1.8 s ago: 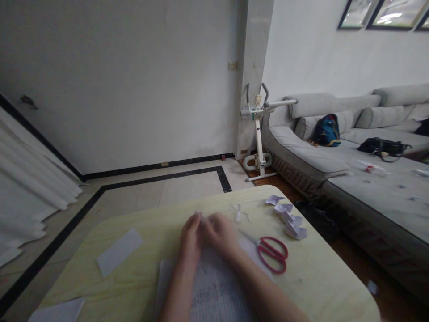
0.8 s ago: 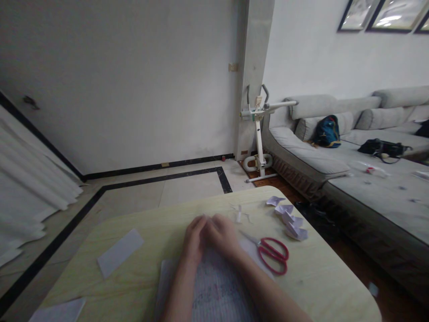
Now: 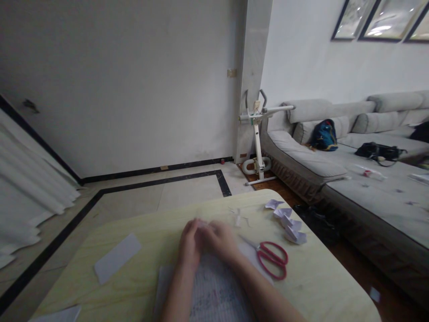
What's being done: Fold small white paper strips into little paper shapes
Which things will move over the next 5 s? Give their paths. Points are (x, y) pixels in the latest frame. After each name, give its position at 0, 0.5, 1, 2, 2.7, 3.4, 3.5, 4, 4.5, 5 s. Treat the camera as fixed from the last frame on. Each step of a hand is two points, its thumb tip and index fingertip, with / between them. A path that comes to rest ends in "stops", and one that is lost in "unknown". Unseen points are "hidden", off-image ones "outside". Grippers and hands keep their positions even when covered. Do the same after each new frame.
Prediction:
small folded white paper piece: (200, 223) (202, 220) hidden hidden (210, 220) (214, 224) (216, 224) (221, 228) stops
left hand: (199, 220)/(202, 224) (205, 222)/(206, 221) (206, 222)/(206, 222) (208, 221)/(209, 224) (208, 221)/(208, 220) (218, 230)/(218, 224) (217, 229)/(218, 225) (221, 230)/(224, 231) (223, 230)/(224, 235) (226, 233)/(225, 237)
right hand: (204, 226)/(202, 234) (208, 222)/(210, 233) (212, 223)/(210, 232) (209, 226)/(209, 230) (209, 221)/(210, 216) (217, 230)/(217, 228) (218, 231)/(219, 228) (221, 235)/(223, 237) (224, 232)/(225, 229) (225, 234)/(226, 231)

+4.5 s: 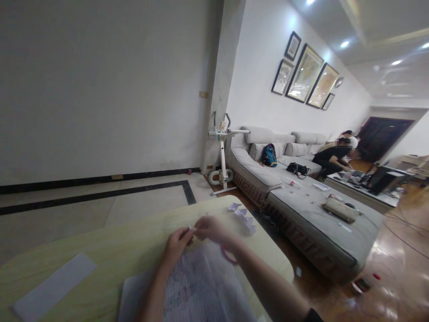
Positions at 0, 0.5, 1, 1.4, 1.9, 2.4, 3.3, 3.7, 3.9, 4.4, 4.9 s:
small folded white paper piece: (192, 229) (194, 231) (194, 229) (193, 227) (206, 220) (257, 211) (247, 218) (247, 218) (251, 216) hidden hidden
left hand: (194, 230)/(194, 235) (196, 232)/(195, 237) (196, 230)/(196, 232) (196, 231)/(195, 232) (193, 229)/(193, 229) (193, 230)/(193, 233) (192, 230)/(193, 233) (193, 231)/(193, 233) (191, 230)/(192, 233) (180, 229)/(181, 228) (179, 228)/(181, 228)
right hand: (194, 232)/(195, 230) (196, 233)/(196, 232) (199, 231)/(195, 232) (197, 236)/(191, 226) (209, 229)/(204, 217) (261, 215)/(256, 207) (251, 224)/(249, 225) (251, 225)/(246, 223) (254, 224)/(250, 220) (260, 229)/(261, 229) (247, 234)/(247, 228)

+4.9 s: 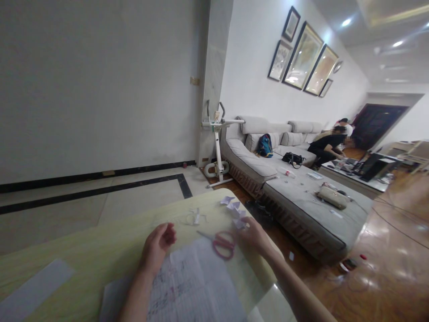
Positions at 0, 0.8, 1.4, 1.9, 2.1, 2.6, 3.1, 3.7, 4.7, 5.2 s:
small folded white paper piece: hidden hidden (184, 215) (179, 219) (180, 219) (177, 223) hidden hidden hidden hidden
folded white paper boat: (240, 224) (153, 227) (158, 228) (171, 230) (173, 230) (174, 231) (173, 229) (171, 230) (176, 223) (173, 226)
left hand: (166, 227)/(169, 226) (149, 223)/(155, 219) (154, 222)/(162, 220) (167, 224)/(167, 225) (168, 224)/(167, 226) (171, 225)/(168, 225) (168, 224)/(167, 223) (167, 224)/(167, 223) (173, 226)/(175, 217) (169, 224)/(171, 217)
right hand: (238, 229)/(239, 222) (178, 226)/(180, 213) (187, 217)/(182, 218) (181, 221)/(177, 221) (181, 221)/(177, 222) (179, 225)/(176, 226) (178, 228)/(176, 215) (182, 228)/(175, 227) (180, 228)/(178, 228) (184, 226)/(177, 224)

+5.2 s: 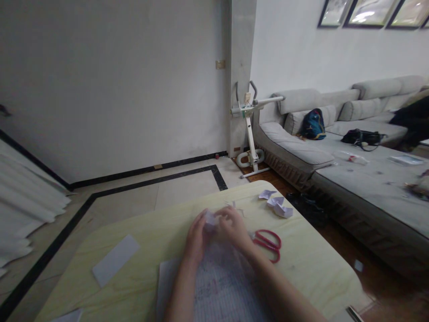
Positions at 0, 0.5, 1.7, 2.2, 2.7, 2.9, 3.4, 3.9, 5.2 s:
right hand: (221, 220)/(214, 218) (220, 223)/(212, 220) (216, 232)/(212, 211) (216, 231)/(211, 212) (217, 235)/(210, 213) (215, 233)/(211, 214) stops

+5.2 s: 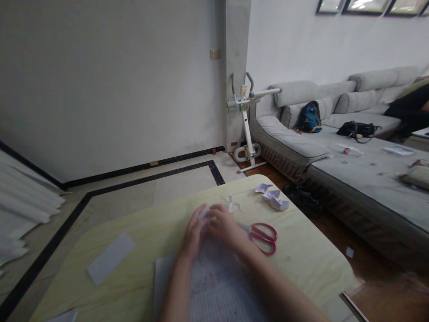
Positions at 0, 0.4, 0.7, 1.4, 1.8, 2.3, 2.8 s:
folded white paper boat: (204, 216) (205, 216) (205, 220) (203, 221) (227, 207) (285, 218) (281, 213)
right hand: (211, 225)/(205, 218) (211, 225)/(205, 218) (211, 226)/(206, 219) (211, 225)/(206, 218) (232, 211)/(231, 205) (288, 222)/(283, 219) (285, 219)/(282, 221)

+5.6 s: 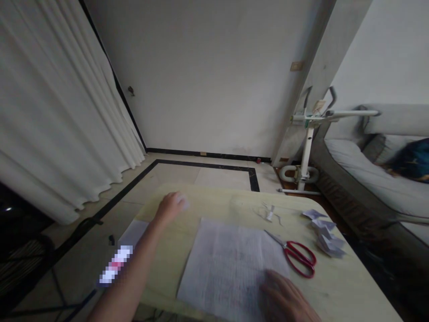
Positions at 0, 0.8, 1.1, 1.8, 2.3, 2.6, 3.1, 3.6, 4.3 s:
flat white paper strip: (182, 202) (178, 204) (197, 197) (250, 209) (249, 204) (251, 209) (252, 223) (249, 214) (247, 219)
left hand: (186, 199)/(183, 195) (175, 205)/(172, 202) (196, 204)/(192, 193) (246, 214)/(232, 193) (238, 203)/(239, 202) (242, 206)/(243, 207) (238, 207)/(246, 214) (242, 207)/(243, 207) (244, 212)/(242, 214)

